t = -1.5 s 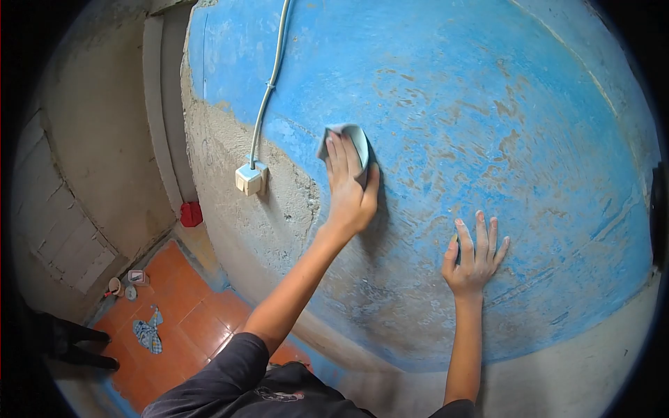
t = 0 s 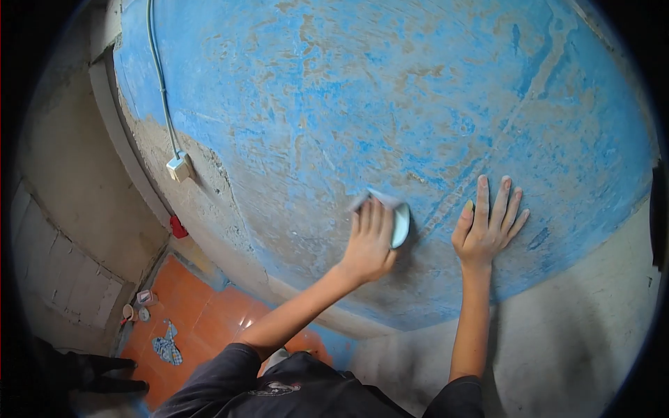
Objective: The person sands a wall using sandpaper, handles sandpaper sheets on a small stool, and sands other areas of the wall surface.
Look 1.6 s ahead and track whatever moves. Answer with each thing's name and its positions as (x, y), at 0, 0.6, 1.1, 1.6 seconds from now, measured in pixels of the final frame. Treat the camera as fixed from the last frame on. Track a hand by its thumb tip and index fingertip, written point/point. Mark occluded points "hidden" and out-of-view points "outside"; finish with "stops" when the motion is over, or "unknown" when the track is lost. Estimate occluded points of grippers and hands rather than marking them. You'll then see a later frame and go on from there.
folded pale blue-grey sandpaper sheet: (384, 216) (299, 128) (293, 121) (280, 162)
left hand: (384, 248)/(379, 206) (342, 141)/(291, 116) (332, 137)/(287, 109) (310, 175)/(273, 149)
right hand: (470, 208)/(480, 179) (469, 208)/(480, 179) (438, 198)/(451, 166) (345, 169)/(341, 139)

